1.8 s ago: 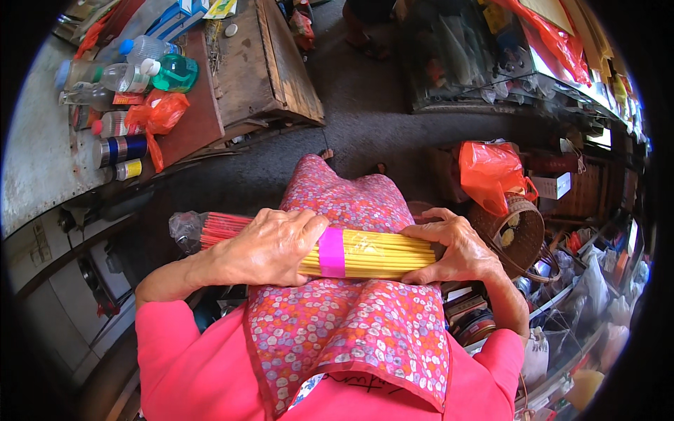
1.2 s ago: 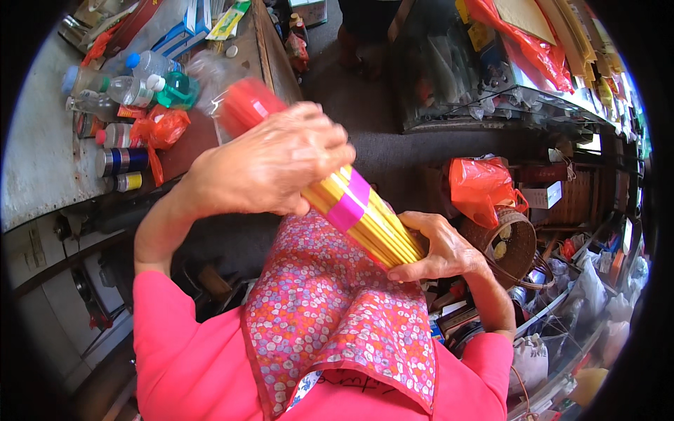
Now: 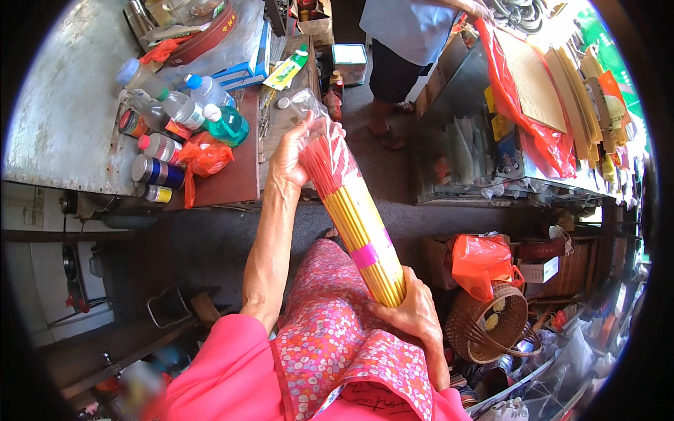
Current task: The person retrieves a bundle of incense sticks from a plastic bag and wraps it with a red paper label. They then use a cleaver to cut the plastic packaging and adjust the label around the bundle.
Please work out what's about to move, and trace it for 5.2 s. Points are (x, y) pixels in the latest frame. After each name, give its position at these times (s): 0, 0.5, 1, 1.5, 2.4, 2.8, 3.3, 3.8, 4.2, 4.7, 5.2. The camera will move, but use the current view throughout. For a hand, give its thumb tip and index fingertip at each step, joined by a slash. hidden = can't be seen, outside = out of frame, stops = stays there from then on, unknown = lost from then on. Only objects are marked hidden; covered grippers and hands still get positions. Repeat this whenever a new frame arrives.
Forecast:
bundle of yellow and red incense sticks in a labeled plastic sleeve: (351, 210) (343, 224) (343, 230) (347, 225) (356, 228) (355, 229) (351, 232) (338, 227) (338, 221) (337, 221) (354, 220)
magenta paper strip: (368, 254) (354, 259) (353, 262) (359, 257) (363, 249) (360, 251) (357, 254) (346, 264) (356, 258) (349, 252) (363, 252)
left hand: (300, 109)/(326, 119) (303, 123)/(312, 129) (305, 123)/(309, 126) (307, 106)/(321, 116) (344, 130)/(346, 133) (341, 134)/(343, 135) (333, 127)/(336, 129) (304, 91)/(316, 100) (280, 90)/(302, 99) (292, 97)/(298, 106) (290, 83)/(319, 91)
right hand: (371, 307)/(394, 271) (359, 315)/(388, 292) (358, 319)/(387, 297) (356, 322)/(375, 295) (357, 311)/(356, 294) (353, 314)/(355, 296) (348, 318)/(359, 297) (359, 316)/(355, 279) (343, 301)/(361, 269) (340, 300)/(362, 278) (363, 301)/(349, 275)

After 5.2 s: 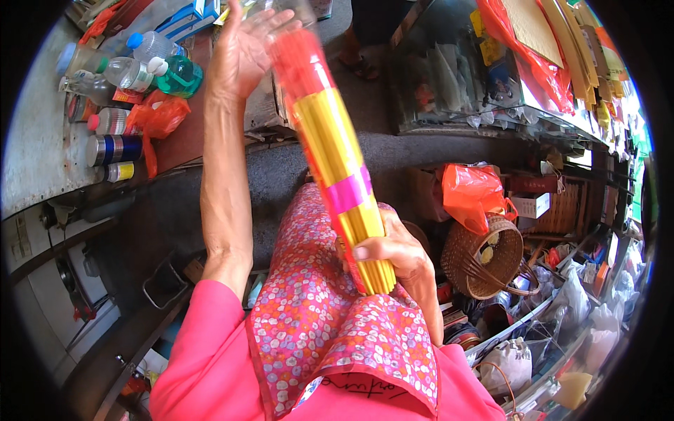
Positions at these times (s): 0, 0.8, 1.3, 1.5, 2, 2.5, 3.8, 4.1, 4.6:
bundle of yellow and red incense sticks in a labeled plastic sleeve: (333, 154) (347, 138) (348, 152) (343, 150) (344, 142) (341, 168) (337, 165) (339, 175) (332, 170)
magenta paper strip: (349, 192) hidden hidden hidden hidden hidden (362, 189) (356, 189) (341, 189)
left hand: (237, 9)/(275, 14) (362, 76)/(349, 73) (347, 84)/(346, 98) (340, 83)/(336, 90) (348, 83)/(334, 87) (319, 84)/(314, 100) (320, 79)/(319, 90) (314, 79)/(321, 86) (306, 66)/(314, 74)
right hand: (357, 252)/(336, 220) (349, 228)/(356, 186) (354, 190)/(361, 181) (373, 177)/(388, 170) (350, 216)/(375, 182) (340, 225)/(368, 211) (342, 237)/(373, 210) (347, 225)/(373, 189) (324, 230)/(340, 204)

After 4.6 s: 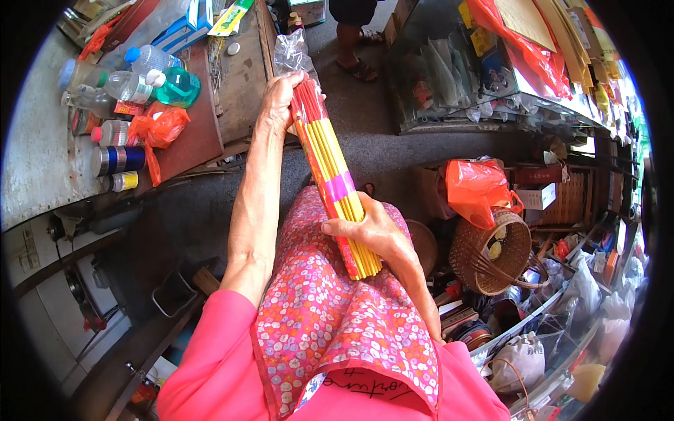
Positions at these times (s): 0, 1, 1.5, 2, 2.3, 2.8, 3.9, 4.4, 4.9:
bundle of yellow and red incense sticks in a labeled plastic sleeve: (330, 168) (331, 170) (329, 169) (330, 164) (327, 162) (322, 172) (343, 167) (344, 164) (340, 157)
magenta paper strip: (339, 187) (342, 190) (343, 193) (340, 181) (337, 178) (337, 199) (346, 212) (349, 209) (302, 227)
left hand: (299, 69)/(308, 76) (295, 66)/(299, 77) (291, 60)/(304, 75) (299, 65)/(301, 70) (294, 65)/(296, 70) (258, 28)/(271, 46) (327, 81)/(359, 90) (340, 100)/(351, 107) (328, 91)/(347, 98)
right hand: (323, 227)/(339, 202) (323, 230)/(337, 207) (331, 231)/(355, 206) (332, 224)/(365, 200) (332, 222)/(364, 200) (327, 238)/(359, 214) (370, 214)/(373, 199) (373, 212)/(382, 206) (359, 226)/(382, 195)

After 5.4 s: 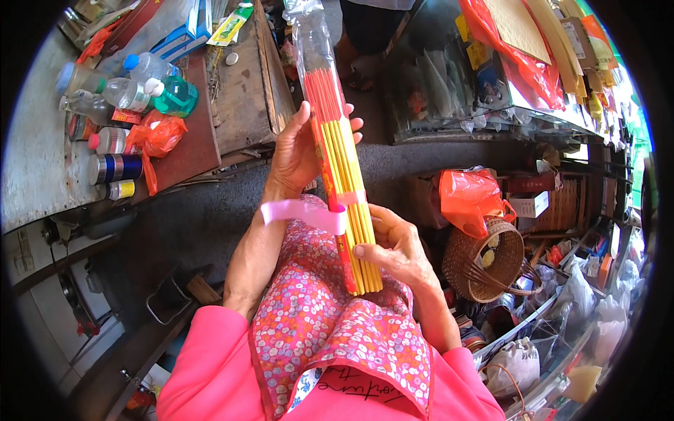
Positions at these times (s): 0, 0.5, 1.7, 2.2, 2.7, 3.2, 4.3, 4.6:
bundle of yellow and red incense sticks in a labeled plastic sleeve: (339, 165) (338, 157) (315, 158) (318, 155) (347, 182) (354, 179) (343, 171) (346, 173)
magenta paper strip: (303, 213) (337, 184) (333, 244) (297, 251) (345, 125) (387, 133) (392, 217) (400, 219)
left hand: (298, 100)/(341, 96) (323, 113)/(344, 100) (290, 139)/(301, 90) (309, 138)/(320, 97) (309, 129)/(345, 127) (359, 158)/(356, 128) (363, 136)/(331, 116) (372, 145)/(334, 121)
right hand: (356, 248)/(359, 206) (380, 236)/(348, 210) (363, 238)/(369, 223) (328, 227)/(332, 217) (358, 123)/(358, 130) (397, 131)/(396, 129) (359, 222)/(366, 195) (370, 217)/(377, 202)

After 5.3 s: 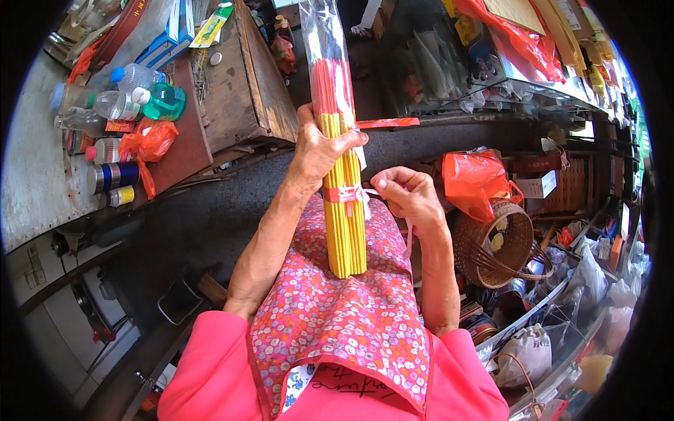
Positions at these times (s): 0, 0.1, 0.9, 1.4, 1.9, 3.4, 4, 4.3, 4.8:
magenta paper strip: (409, 232) (413, 230) (388, 232) (394, 235) hidden hidden hidden hidden (402, 223)
left hand: (363, 134)/(328, 110) (367, 134)/(332, 108) (362, 135)/(335, 114) (362, 137)/(335, 116) (370, 141)/(340, 113) (373, 145)/(353, 116) (378, 146)/(352, 115) (382, 145)/(356, 115) (374, 182)/(343, 98)
right hand: (378, 180)/(375, 182) (387, 167)/(382, 172) (364, 174)/(367, 163) (363, 187)/(365, 186) (378, 204)/(381, 201) (375, 184)/(372, 181) (385, 178)/(388, 176) (381, 164)/(376, 163) (381, 158)/(373, 165)

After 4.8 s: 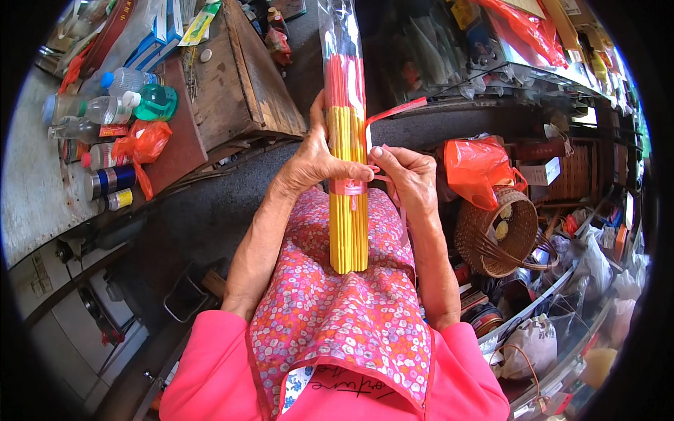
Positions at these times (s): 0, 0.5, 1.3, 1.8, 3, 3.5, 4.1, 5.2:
magenta paper strip: (402, 216) (405, 212) hidden hidden hidden hidden hidden (383, 237)
left hand: (371, 174)/(336, 87) (363, 154)/(345, 92) (364, 137)/(358, 100) (360, 138)/(352, 97) (348, 207)/(366, 138) (352, 201)/(363, 138) (358, 184)/(353, 125) (350, 183)/(335, 150)
right hand: (378, 149)/(370, 156) (384, 147)/(380, 145) (388, 162)/(390, 158) (368, 208)/(370, 201) (370, 201)/(371, 195) (375, 216)/(370, 214) (381, 195)/(385, 184) (374, 168)/(365, 174)

